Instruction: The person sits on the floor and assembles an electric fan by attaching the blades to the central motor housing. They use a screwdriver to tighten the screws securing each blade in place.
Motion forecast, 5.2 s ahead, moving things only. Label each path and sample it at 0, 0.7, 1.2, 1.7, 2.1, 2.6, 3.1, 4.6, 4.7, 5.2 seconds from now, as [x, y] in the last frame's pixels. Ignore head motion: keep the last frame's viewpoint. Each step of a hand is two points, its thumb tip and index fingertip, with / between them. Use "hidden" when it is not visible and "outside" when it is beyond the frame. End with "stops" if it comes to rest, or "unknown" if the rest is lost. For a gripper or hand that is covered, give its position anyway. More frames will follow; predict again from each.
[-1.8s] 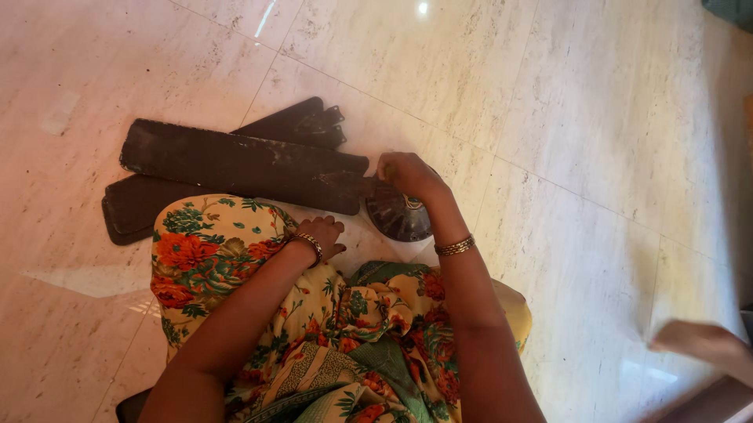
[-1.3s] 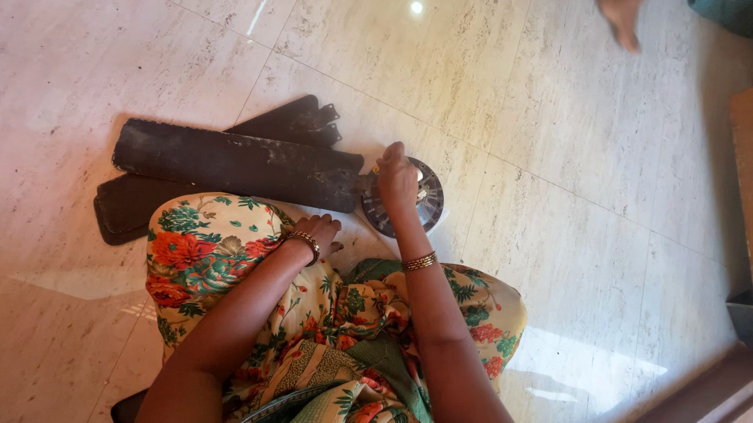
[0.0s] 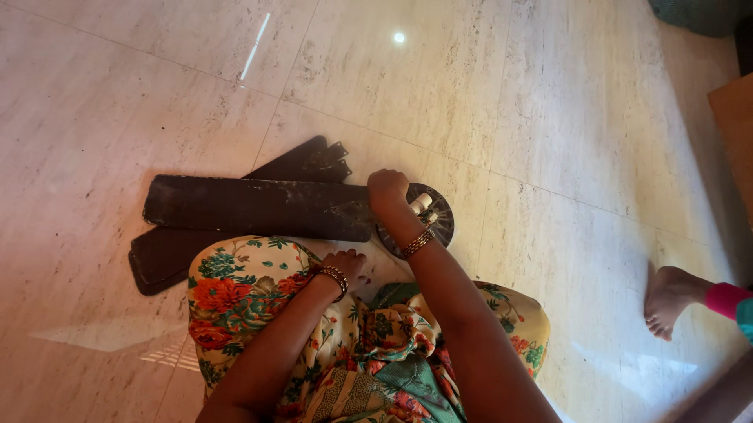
yellow-handled screwdriver: hidden [388, 202] [427, 257] [436, 278] [437, 280] [437, 275] [431, 269] [432, 266] [432, 266] [444, 267]
left hand: [367, 280]/[359, 262] [365, 281]/[356, 262] [368, 281]/[357, 262] [372, 288]/[361, 270] [376, 294]/[367, 273] stops
right hand: [380, 198]/[381, 192] [394, 204]/[403, 196] [422, 260]/[432, 250] [429, 279]/[439, 271] [437, 278]/[450, 273] [438, 275]/[445, 273] [428, 277]/[435, 268] [430, 271]/[436, 267] [429, 271]/[435, 267] [449, 263]/[455, 264]

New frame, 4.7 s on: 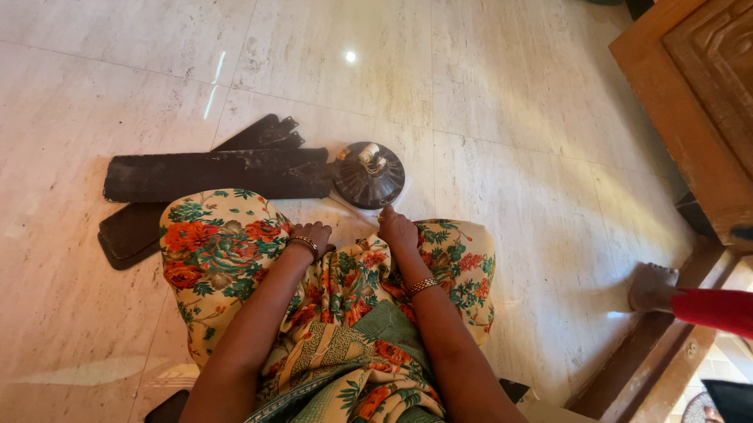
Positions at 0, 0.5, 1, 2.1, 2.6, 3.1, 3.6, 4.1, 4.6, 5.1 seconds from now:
dark brown fan blade: [218, 175] [218, 175] [218, 175] [211, 161] [207, 166] [225, 125] [293, 82] [297, 80] [331, 74] [432, 105]
yellow-handled screwdriver: [382, 214] [388, 205] [388, 206] [403, 183] [390, 142] [396, 158] [406, 196] [384, 130] [388, 134] [426, 173]
left hand: [334, 248]/[325, 234] [333, 247]/[324, 235] [334, 246]/[326, 232] [305, 179]/[282, 189] [292, 182]/[278, 199] [293, 172]/[287, 177] [347, 194]/[329, 188] [352, 210]/[339, 191] [350, 205]/[336, 189] [349, 203]/[333, 190]
right hand: [380, 218]/[386, 215] [392, 200]/[398, 201] [384, 205]/[392, 204] [397, 178]/[398, 175] [391, 146]/[388, 134] [395, 162]/[394, 150] [408, 204]/[408, 189] [378, 132]/[381, 129] [379, 136]/[381, 139] [416, 168]/[415, 172]

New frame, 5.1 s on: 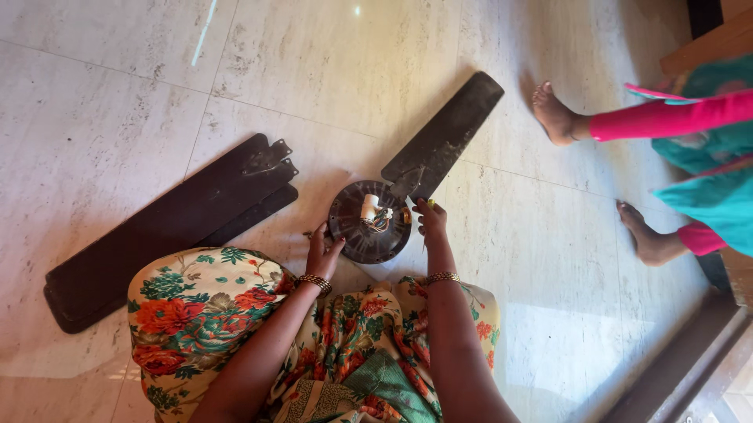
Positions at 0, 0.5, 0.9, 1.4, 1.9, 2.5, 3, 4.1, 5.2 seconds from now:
round fan motor housing: [369, 221] [373, 220] [376, 211] [371, 212] [356, 228] [356, 228] [356, 228] [356, 228] [347, 234]
dark brown fan blade: [445, 135] [481, 185] [499, 220] [483, 203] [460, 178] [374, 142] stops
dark brown fan blade: [167, 224] [167, 224] [167, 224] [167, 224] [167, 224] [163, 221] [150, 229] [143, 203] [166, 188]
yellow-handled screwdriver: [431, 206] [435, 228] [434, 235] [435, 224] [434, 216] [422, 242] [394, 271] [390, 272] hidden
left hand: [342, 239]/[326, 221] [346, 241]/[328, 221] [351, 232]/[333, 208] [356, 242]/[332, 217] [367, 266]/[360, 245] [276, 196]/[260, 166] [250, 218]/[220, 154] [230, 235]/[264, 173] [248, 210]/[257, 139]
right hand: [420, 200]/[418, 202] [424, 221]/[423, 227] [425, 226]/[425, 235] [424, 218]/[423, 224] [424, 207]/[422, 213] [418, 241]/[422, 235] [395, 273]/[393, 268] [387, 273]/[393, 263] [299, 245]/[305, 224]

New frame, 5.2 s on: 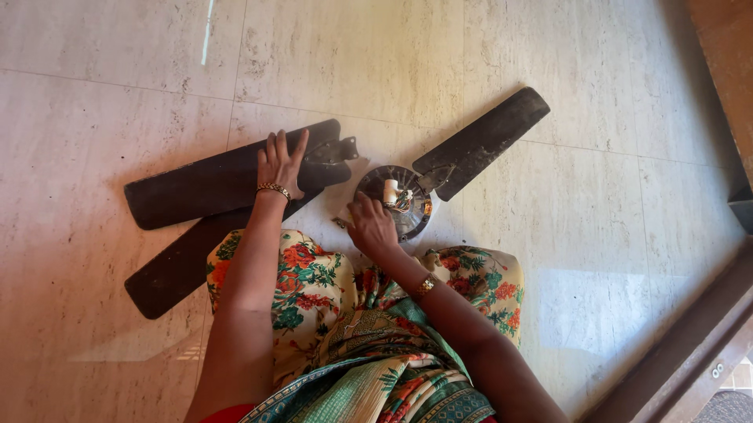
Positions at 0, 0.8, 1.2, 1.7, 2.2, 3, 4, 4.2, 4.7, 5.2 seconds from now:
dark brown fan blade: [238, 176] [232, 196] [222, 201] [231, 196] [229, 202] [237, 196] [233, 201] stops
left hand: [300, 196]/[304, 129] [296, 215]/[304, 149] [292, 223]/[306, 159] [300, 220]/[318, 158] [296, 224]/[315, 162] [298, 227]/[325, 168] [303, 202]/[325, 171] stops
right hand: [350, 220]/[353, 201] [357, 210]/[355, 192] [363, 209]/[355, 191] [362, 242]/[357, 227] [350, 229]/[348, 222] [354, 242]/[357, 236] [370, 202]/[366, 199] [368, 205]/[365, 201] [369, 208]/[367, 203] [356, 206]/[368, 197]

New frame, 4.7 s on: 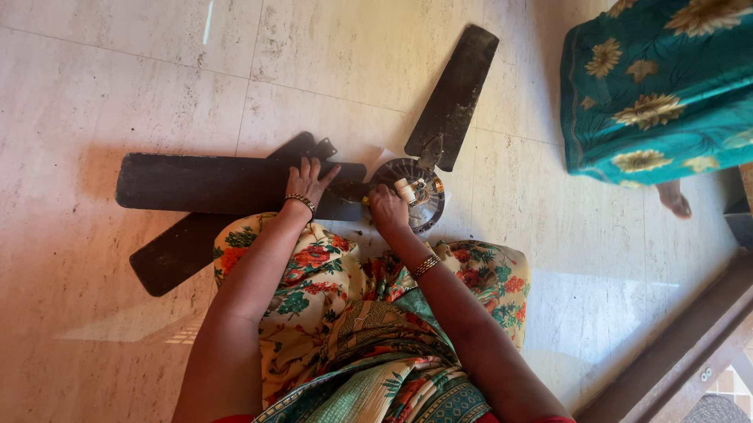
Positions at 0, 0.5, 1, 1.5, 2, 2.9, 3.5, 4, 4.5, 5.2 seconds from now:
yellow-handled screwdriver: [367, 200] [372, 197] [375, 201] [372, 202] [377, 201] [376, 200] hidden hidden hidden [361, 234]
right hand: [378, 204]/[377, 199] [366, 200]/[379, 193] [369, 203]/[376, 193] [368, 202]/[380, 195] [371, 200]/[378, 193] [372, 199]/[379, 196] [367, 241]/[360, 233] [364, 236]/[360, 227] [363, 245]/[356, 228] [370, 234]/[362, 227]

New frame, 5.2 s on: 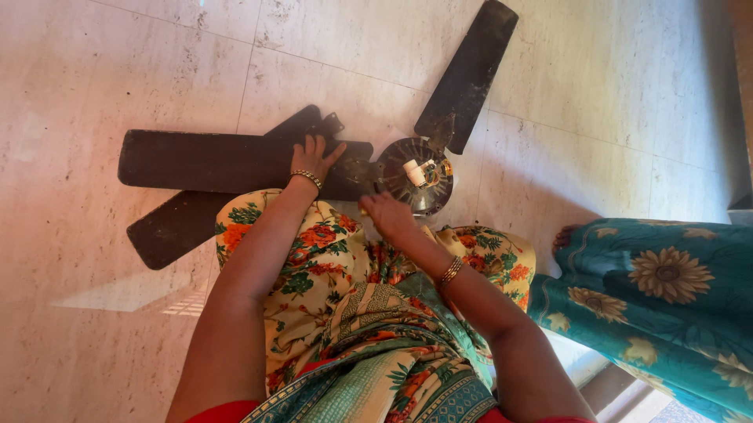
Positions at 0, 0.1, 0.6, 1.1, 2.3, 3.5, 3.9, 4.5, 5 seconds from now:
yellow-handled screwdriver: [364, 211] [376, 183] [381, 158] [382, 157] [381, 160] stops
right hand: [373, 212]/[366, 205] [386, 185]/[375, 178] [385, 166]/[384, 155] [381, 166]/[385, 159] [379, 169]/[382, 160] stops

